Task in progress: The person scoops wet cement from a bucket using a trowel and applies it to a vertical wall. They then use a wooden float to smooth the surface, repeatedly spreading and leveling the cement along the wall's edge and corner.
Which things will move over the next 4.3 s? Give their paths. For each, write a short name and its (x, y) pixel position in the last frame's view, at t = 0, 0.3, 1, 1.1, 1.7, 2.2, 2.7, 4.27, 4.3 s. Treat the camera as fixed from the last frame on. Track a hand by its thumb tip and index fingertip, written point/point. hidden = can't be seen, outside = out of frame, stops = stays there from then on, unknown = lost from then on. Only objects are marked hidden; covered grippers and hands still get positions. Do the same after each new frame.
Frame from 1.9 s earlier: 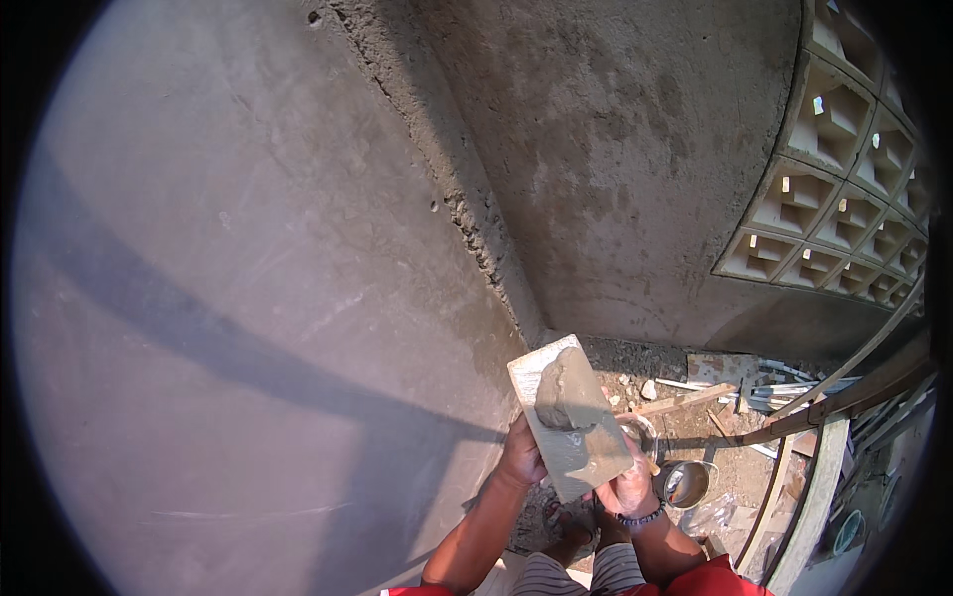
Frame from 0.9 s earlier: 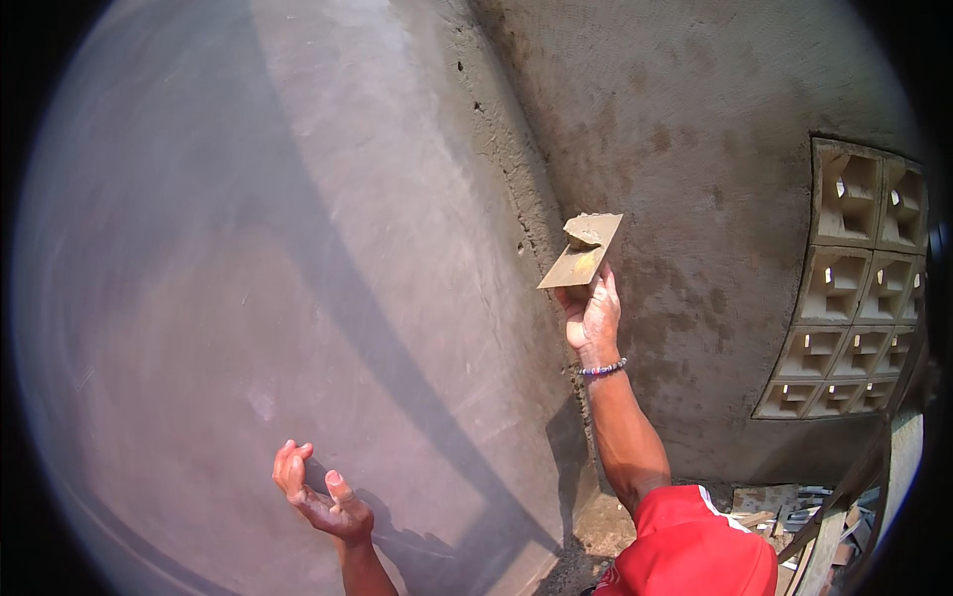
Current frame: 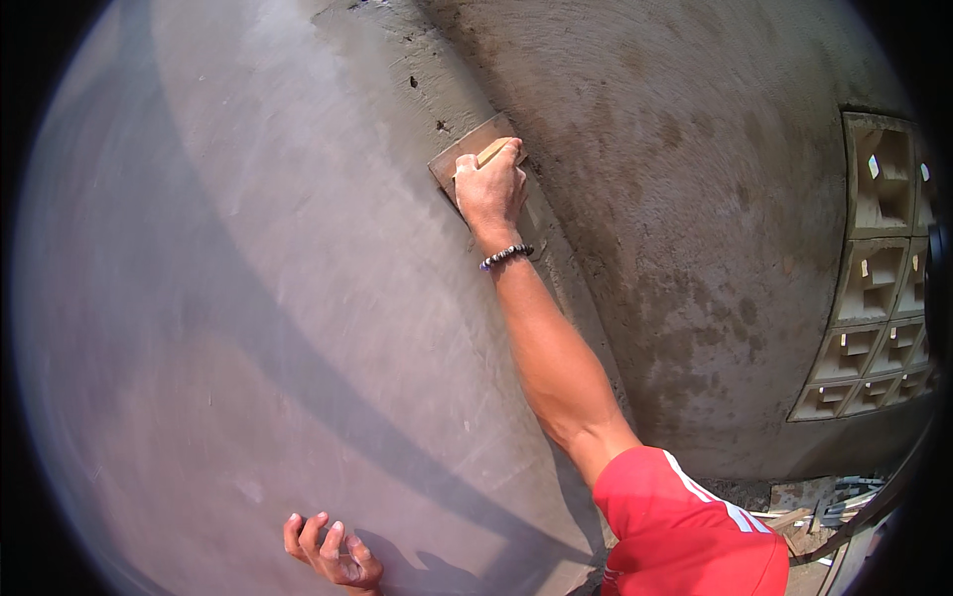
wooden plastering float: (476, 159) (441, 139) (532, 207) (546, 234) (596, 356) (602, 327) (571, 336) (456, 118) (453, 114)
right hand: (474, 160)/(517, 146) (437, 151)/(483, 116) (564, 225)/(553, 178) (574, 253)/(567, 207) (608, 378)/(612, 347) (610, 350)/(625, 314) (571, 359)/(594, 316) (460, 108)/(466, 111) (454, 102)/(461, 105)

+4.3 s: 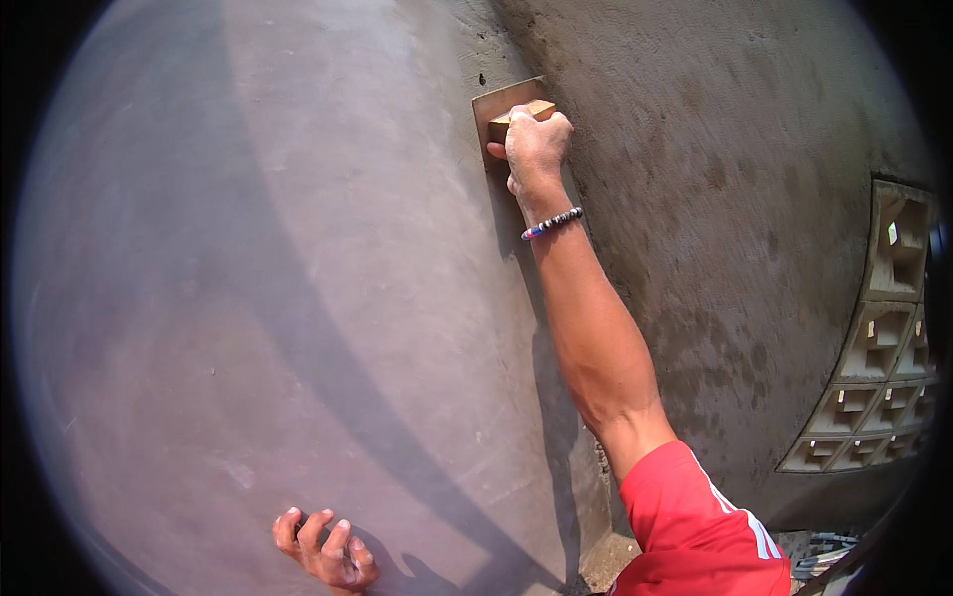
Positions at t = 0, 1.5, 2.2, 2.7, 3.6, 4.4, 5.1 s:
wooden plastering float: (512, 119) (454, 53) (532, 123) (589, 280) (512, 26) (525, 7) (525, 4)
right hand: (517, 107)/(521, 112) (492, 60)/(487, 18) (556, 132)/(554, 93) (607, 306)/(609, 271) (528, 35)/(532, 9) (543, 16)/outside (538, 9)/outside

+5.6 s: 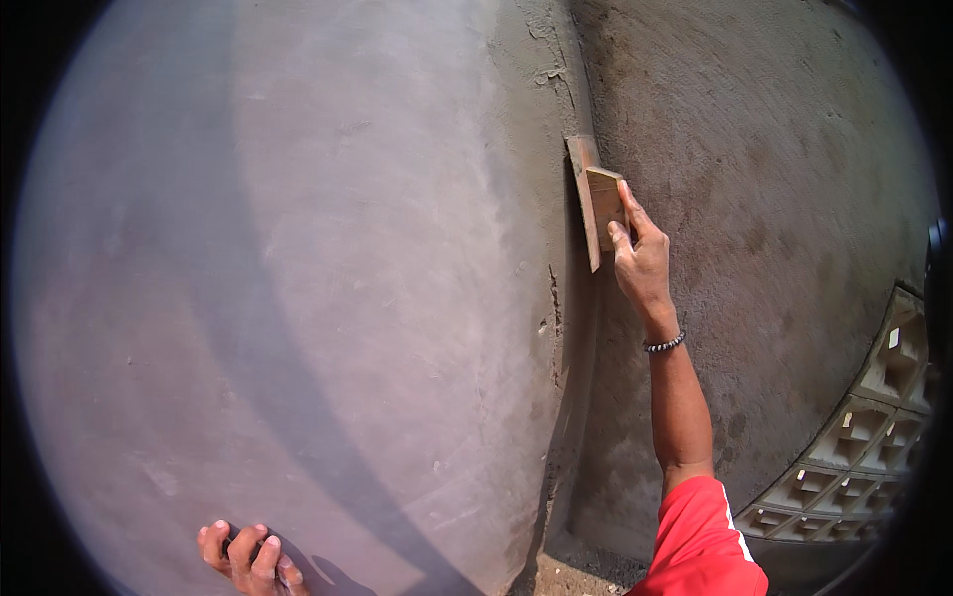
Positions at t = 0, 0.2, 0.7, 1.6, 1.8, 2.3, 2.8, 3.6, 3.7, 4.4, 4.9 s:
wooden plastering float: (593, 201) (590, 307) (629, 144) (586, 16) (536, 15) (591, 2) (486, 1) outside outside outside (565, 107)
right hand: (611, 224)/(619, 181) (604, 335)/(615, 299) (642, 180)/(654, 140) (601, 26)/(612, 5) (560, 26)/outside (609, 14)/outside (538, 11)/outside outside outside outside (596, 134)/(597, 88)

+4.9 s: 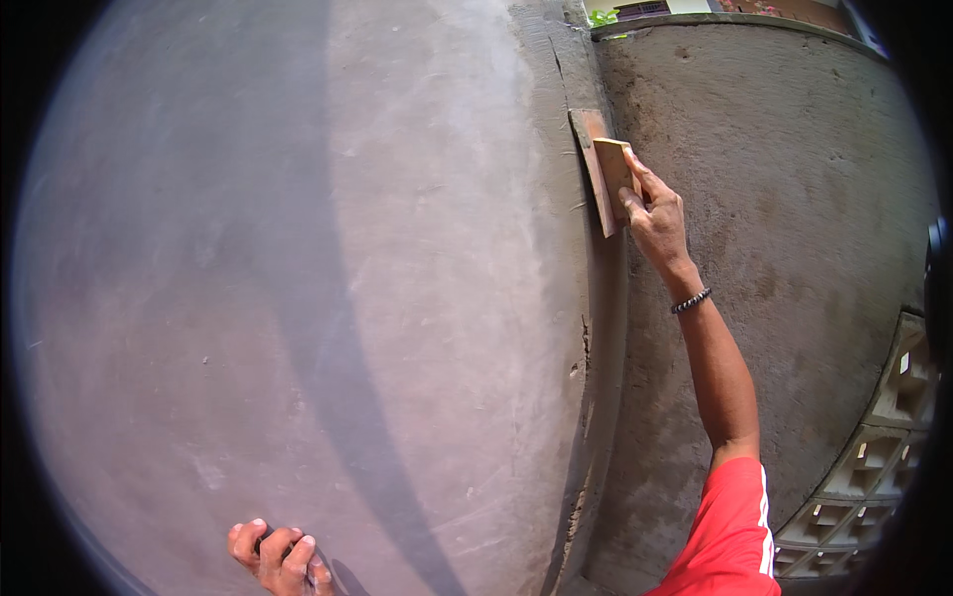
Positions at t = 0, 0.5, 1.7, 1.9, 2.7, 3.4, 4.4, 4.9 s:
wooden plastering float: (602, 170) (640, 77) (673, 350) (655, 166) (587, 80) (550, 115) (621, 102) (618, 355)
right hand: (628, 195)/(629, 151) (663, 87)/(664, 60) (677, 370)/(691, 338) (673, 187)/(680, 153) (611, 95)/(611, 62) (588, 124)/(579, 84) (646, 102)/(638, 70) (636, 382)/(645, 346)

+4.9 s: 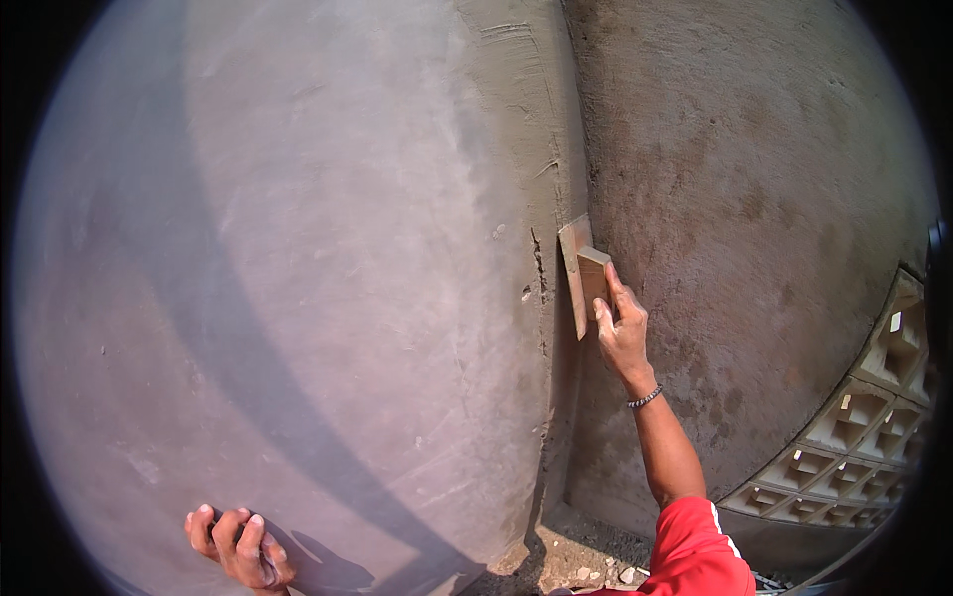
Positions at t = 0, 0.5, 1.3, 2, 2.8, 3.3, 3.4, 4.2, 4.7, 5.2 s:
wooden plastering float: (581, 274) (632, 201) (499, 220) (510, 296) (600, 283) (515, 362) (573, 338) (580, 268) (568, 376) (581, 342)
left hand: (259, 538)/(250, 520) (267, 533)/(258, 515) (268, 531)/(255, 514) (256, 528)/(253, 512) (251, 528)/(245, 510) (247, 530)/(236, 512) (245, 530)/(235, 511) (238, 528)/(230, 509) (231, 528)/(225, 509) (239, 527)/(236, 510)
right hand: (603, 304)/(611, 264) (643, 225)/(658, 186) (554, 234)/(550, 173) (539, 326)/(540, 273) (604, 305)/(617, 273) (542, 383)/(551, 340) (580, 365)/(587, 330) (598, 303)/(613, 267) (577, 398)/(588, 373) (587, 365)/(602, 338)

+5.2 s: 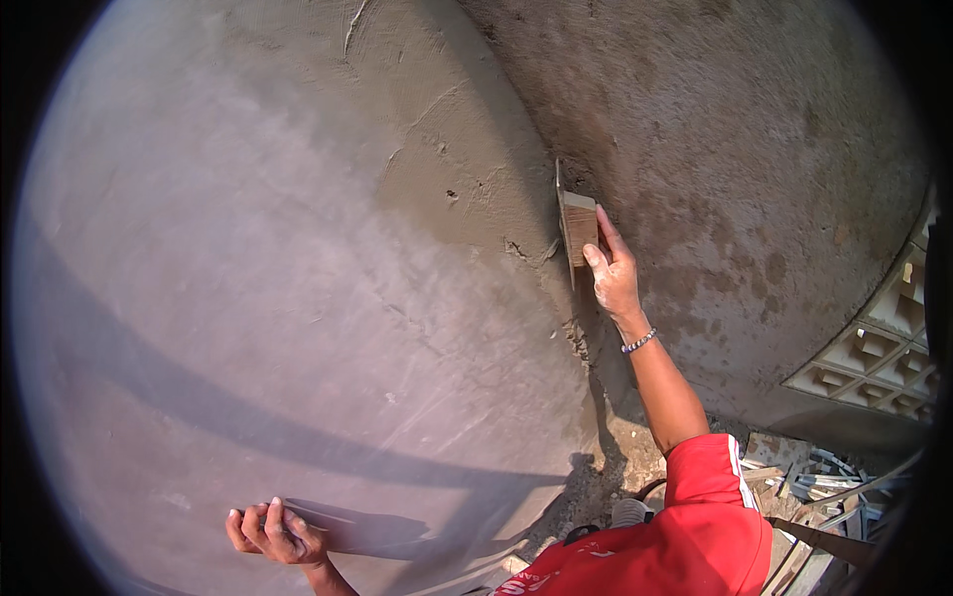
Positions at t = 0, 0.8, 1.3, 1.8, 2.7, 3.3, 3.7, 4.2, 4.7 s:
wooden plastering float: (573, 225) (460, 332) (549, 266) (296, 60) outside (511, 275) (584, 309) (529, 297) (580, 316)
left hand: (280, 517)/(274, 503) (289, 513)/(276, 499) (292, 515)/(279, 500) (289, 510)/(280, 496) (299, 512)/(287, 499) (286, 516)/(276, 501) (281, 513)/(276, 499) stops
right hand: (586, 251)/(598, 214) (503, 358)/(485, 327) (553, 285)/(579, 260) (302, 73)/(369, 21) outside (549, 275)/(517, 266) (599, 315)/(586, 289) (545, 323)/(552, 289) (587, 321)/(591, 314)

